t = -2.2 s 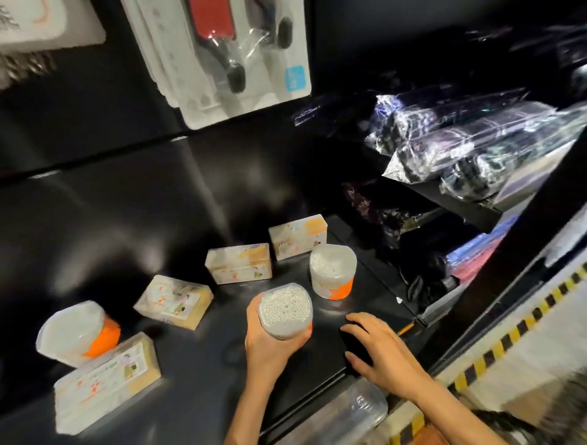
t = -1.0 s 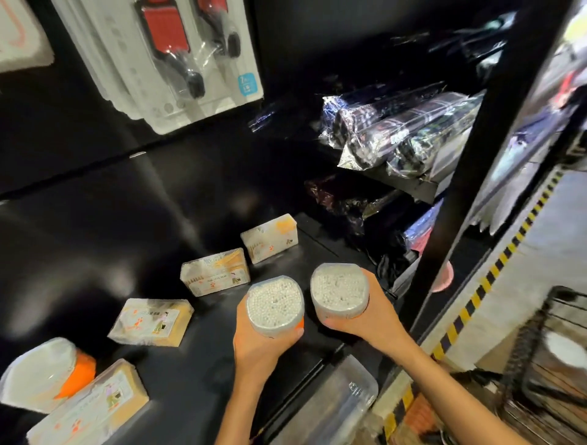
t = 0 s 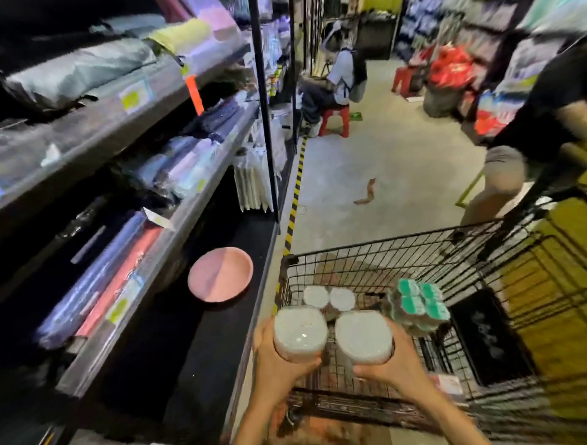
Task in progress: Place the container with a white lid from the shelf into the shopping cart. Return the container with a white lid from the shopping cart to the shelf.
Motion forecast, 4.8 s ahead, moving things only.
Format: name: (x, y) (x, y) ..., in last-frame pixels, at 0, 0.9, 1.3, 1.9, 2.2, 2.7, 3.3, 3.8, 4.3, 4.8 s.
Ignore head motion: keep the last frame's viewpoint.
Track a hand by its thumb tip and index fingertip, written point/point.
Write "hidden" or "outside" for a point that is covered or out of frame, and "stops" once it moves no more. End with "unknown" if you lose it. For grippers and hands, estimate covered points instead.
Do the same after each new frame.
white-lidded round container with orange label: (300, 334) (314, 330) (316, 332) (314, 330) (316, 322) (314, 325) (314, 325) hidden hidden hidden
white-lidded round container with orange label: (363, 339) (347, 330) (346, 335) (343, 333) (344, 324) (346, 329) stops
left hand: (323, 366)/(286, 315) (333, 336)/(312, 316) (331, 342)/(312, 317) (326, 341)/(304, 318) (326, 326)/(307, 309) (282, 314)/(270, 299) outside unknown
right hand: (352, 378)/(365, 318) (343, 342)/(345, 321) (341, 345)/(351, 320) (339, 344)/(354, 318) (341, 322)/(350, 314) (308, 318)/(307, 297) outside unknown

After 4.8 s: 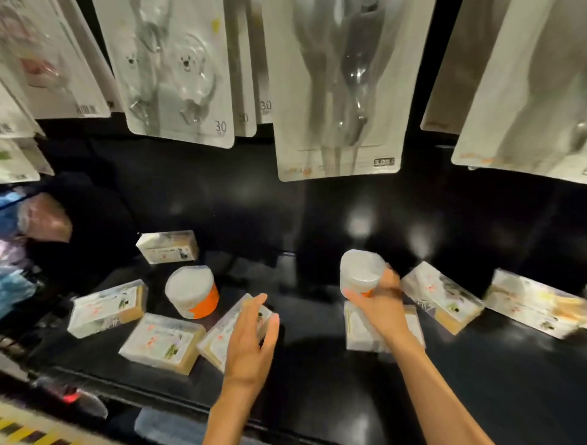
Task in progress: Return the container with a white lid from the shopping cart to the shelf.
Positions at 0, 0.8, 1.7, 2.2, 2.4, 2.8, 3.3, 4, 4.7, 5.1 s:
white-lidded round container with orange label: (361, 274) (293, 274) (282, 274) (320, 272) (365, 309) outside hidden hidden hidden hidden
white-lidded round container with orange label: (193, 292) (199, 286) (219, 276) (249, 266) (290, 291) outside hidden hidden hidden hidden
left hand: (276, 315)/(268, 295) (215, 299)/(187, 267) (232, 292)/(208, 260) (261, 295)/(253, 248) (301, 326)/(306, 278) outside unknown
right hand: (343, 293)/(376, 265) (272, 283)/(303, 257) (255, 288)/(288, 259) (282, 281)/(323, 248) (326, 322)/(363, 279) outside unknown

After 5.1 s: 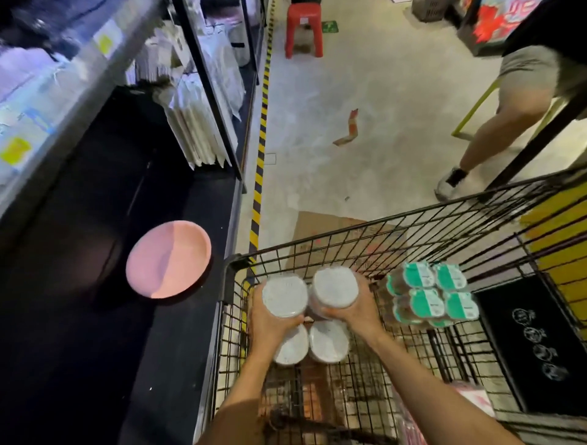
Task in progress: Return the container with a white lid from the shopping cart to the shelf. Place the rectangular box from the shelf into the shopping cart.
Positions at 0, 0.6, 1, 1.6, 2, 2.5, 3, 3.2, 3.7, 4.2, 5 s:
left hand: (308, 315)/(276, 284) (307, 311)/(276, 279) (306, 317)/(267, 278) (225, 411)/(199, 333) unknown
right hand: (317, 315)/(342, 273) (312, 307)/(336, 273) (318, 307)/(352, 271) (276, 429)/(279, 345) unknown

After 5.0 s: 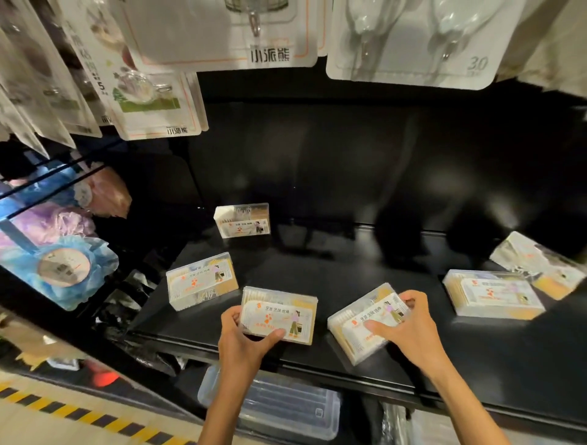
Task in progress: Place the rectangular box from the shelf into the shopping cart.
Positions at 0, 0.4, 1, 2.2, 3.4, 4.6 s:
clear rectangular box of cotton swabs: (278, 315) (287, 311) (292, 319) outside hidden outside
clear rectangular box of cotton swabs: (370, 322) (398, 322) (401, 333) outside hidden outside
left hand: (281, 334)/(249, 309) (294, 331)/(255, 299) (292, 341)/(266, 292) outside/(583, 439) unknown
right hand: (365, 327)/(395, 300) (390, 339)/(433, 311) (391, 360)/(434, 309) outside unknown

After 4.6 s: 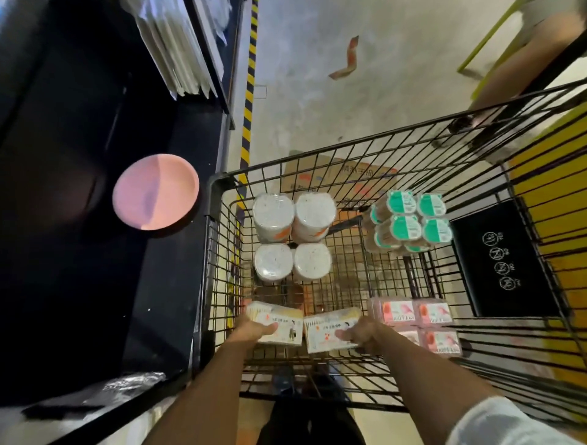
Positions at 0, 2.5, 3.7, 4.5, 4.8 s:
clear rectangular box of cotton swabs: (274, 324) (282, 338) hidden hidden hidden
left hand: (276, 328)/(259, 320) (262, 336)/(251, 307) unknown
right hand: (337, 333)/(343, 336) (349, 330)/(353, 314) unknown

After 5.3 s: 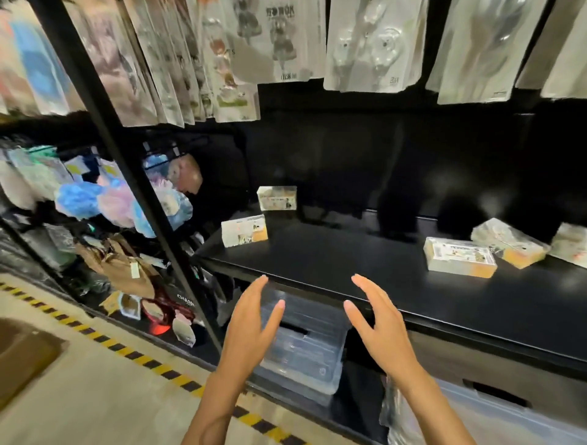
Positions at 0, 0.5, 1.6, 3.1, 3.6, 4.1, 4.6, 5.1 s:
clear rectangular box of cotton swabs: (244, 230) (244, 230) (247, 229) outside outside hidden outside outside
clear rectangular box of cotton swabs: (277, 197) (277, 197) (281, 201) outside hidden hidden hidden hidden
left hand: (282, 303)/(266, 273) (240, 232)/(229, 223) (248, 232)/(232, 230) outside outside unknown
right hand: (346, 306)/(348, 277) (303, 226)/(309, 215) (277, 206)/(295, 201) outside unknown

